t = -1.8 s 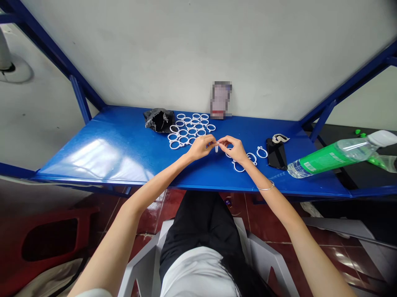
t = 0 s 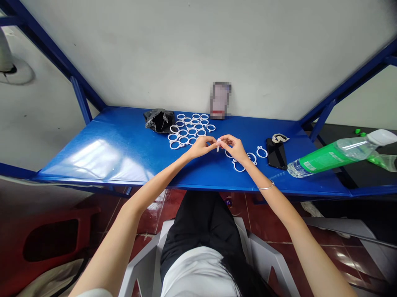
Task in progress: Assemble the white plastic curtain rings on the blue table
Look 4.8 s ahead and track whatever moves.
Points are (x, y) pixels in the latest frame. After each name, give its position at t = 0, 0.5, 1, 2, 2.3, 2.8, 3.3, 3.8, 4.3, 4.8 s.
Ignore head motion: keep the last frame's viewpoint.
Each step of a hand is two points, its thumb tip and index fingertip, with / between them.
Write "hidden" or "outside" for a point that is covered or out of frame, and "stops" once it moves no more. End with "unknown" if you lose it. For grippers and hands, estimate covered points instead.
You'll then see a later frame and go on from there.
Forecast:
white plastic curtain ring: (218, 146) (220, 143) (221, 142) (219, 140) (217, 140) stops
left hand: (222, 143)/(218, 148) (222, 147)/(220, 148) (223, 148)/(220, 150) (222, 142)/(219, 144) (217, 137)/(217, 138) (216, 135)/(216, 138) (220, 144)/(219, 130) stops
right hand: (219, 142)/(218, 141) (222, 139)/(221, 139) (223, 138)/(222, 139) (225, 136)/(226, 140) (222, 138)/(222, 140) stops

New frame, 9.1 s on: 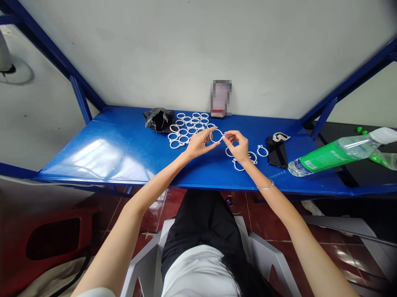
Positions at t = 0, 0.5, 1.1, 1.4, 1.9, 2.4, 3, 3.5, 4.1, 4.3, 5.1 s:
left hand: (219, 142)/(217, 128) (219, 143)/(217, 129) (220, 143)/(218, 129) (220, 144)/(218, 129) (220, 143)/(218, 128) (217, 139)/(218, 132) (217, 134)/(214, 142) (218, 133)/(215, 143) (223, 144)/(219, 134) stops

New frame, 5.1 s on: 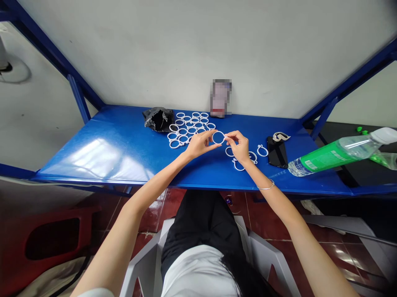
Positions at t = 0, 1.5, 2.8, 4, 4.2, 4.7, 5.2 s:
white plastic curtain ring: (218, 138) (219, 138) (221, 141) (220, 144) stops
left hand: (221, 145)/(218, 132) (222, 145)/(219, 131) (225, 147)/(223, 137) (225, 145)/(223, 141) stops

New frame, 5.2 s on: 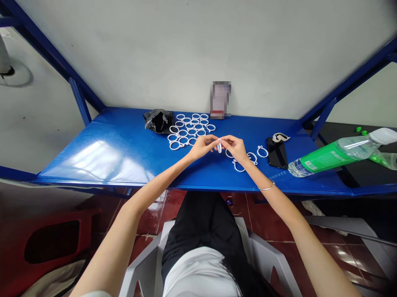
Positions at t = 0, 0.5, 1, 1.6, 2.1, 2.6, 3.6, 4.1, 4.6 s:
white plastic curtain ring: (220, 147) (219, 148) (219, 147) (220, 145) (220, 144) (217, 143) stops
left hand: (222, 141)/(221, 143) (223, 142)/(221, 144) (222, 142)/(221, 143) (223, 143)/(222, 140) (225, 150)/(224, 142) (220, 139)/(218, 148) (219, 135)/(223, 147) (221, 141)/(222, 136) (223, 146)/(222, 132)

